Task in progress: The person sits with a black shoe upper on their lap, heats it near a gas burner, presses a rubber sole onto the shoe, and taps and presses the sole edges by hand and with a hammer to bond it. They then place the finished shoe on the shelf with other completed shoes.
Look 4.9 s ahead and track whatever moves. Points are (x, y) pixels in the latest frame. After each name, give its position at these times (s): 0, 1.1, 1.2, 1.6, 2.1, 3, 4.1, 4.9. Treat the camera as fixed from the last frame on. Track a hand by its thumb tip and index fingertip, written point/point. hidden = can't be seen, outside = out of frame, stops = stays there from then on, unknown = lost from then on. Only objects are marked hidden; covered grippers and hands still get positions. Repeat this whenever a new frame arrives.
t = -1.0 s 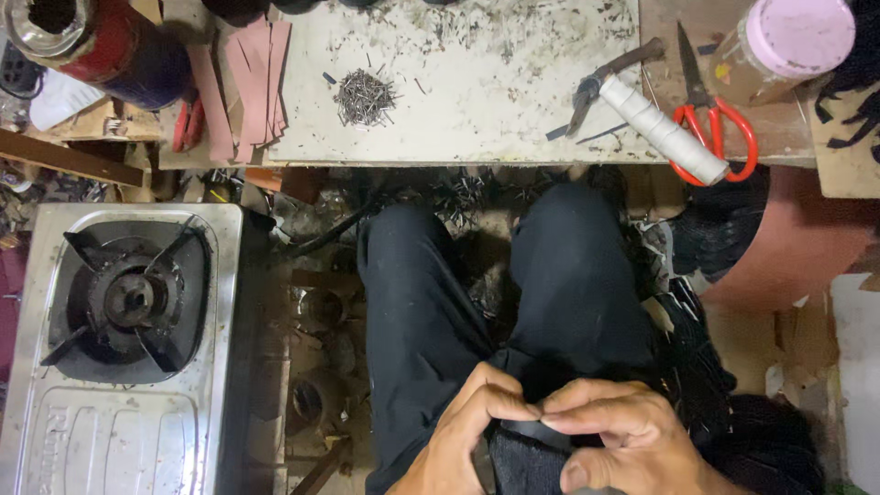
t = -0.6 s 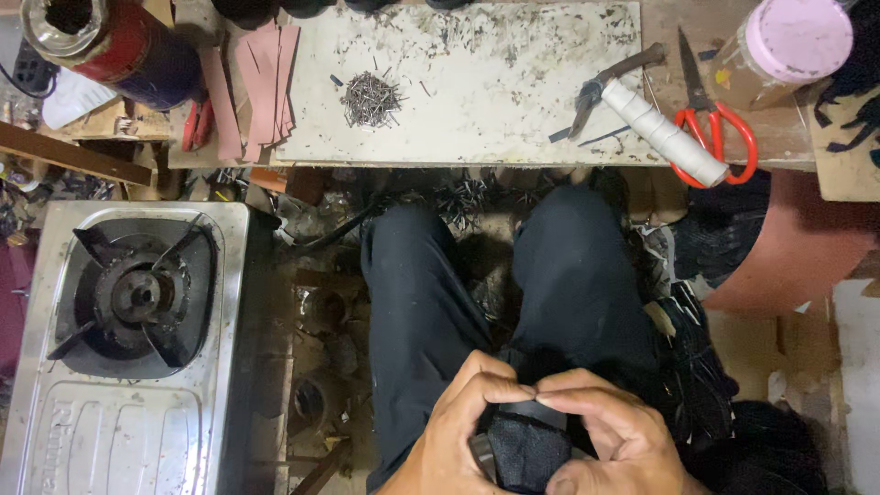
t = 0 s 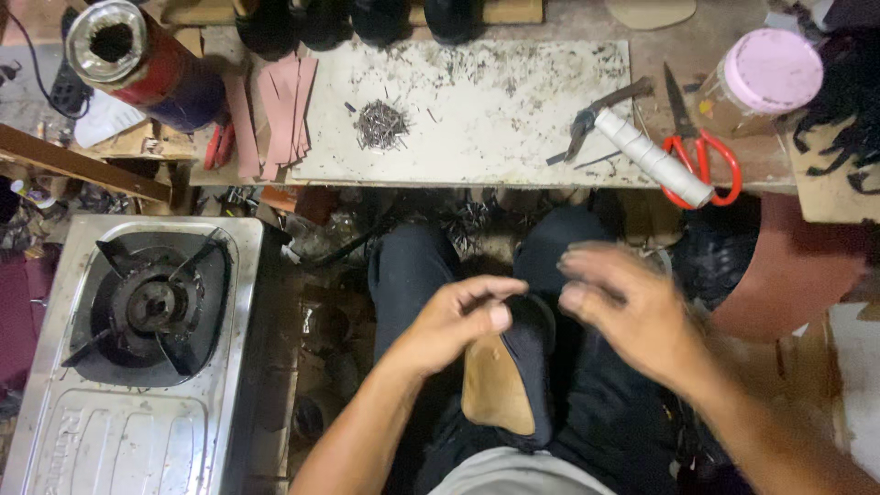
black shoe on wooden last: (509, 368) (508, 362) (508, 362) (506, 351) (483, 366) (587, 274) outside outside
hammer with white wrapped handle: (638, 148) (619, 326) (618, 322) (620, 300) (608, 134) (674, 129) stops
left hand: (506, 318)/(520, 292) (532, 301)/(536, 295) (538, 306)/(540, 300) (527, 279)/(536, 286) (412, 295)/(453, 264) (488, 272)/(525, 248) (465, 210)/(463, 206) (460, 206)/(464, 205)
right hand: (571, 301)/(576, 266) (595, 332)/(580, 324) (589, 334)/(577, 327) (590, 314)/(571, 311) (610, 140)/(603, 98) (562, 312)/(564, 262) outside outside

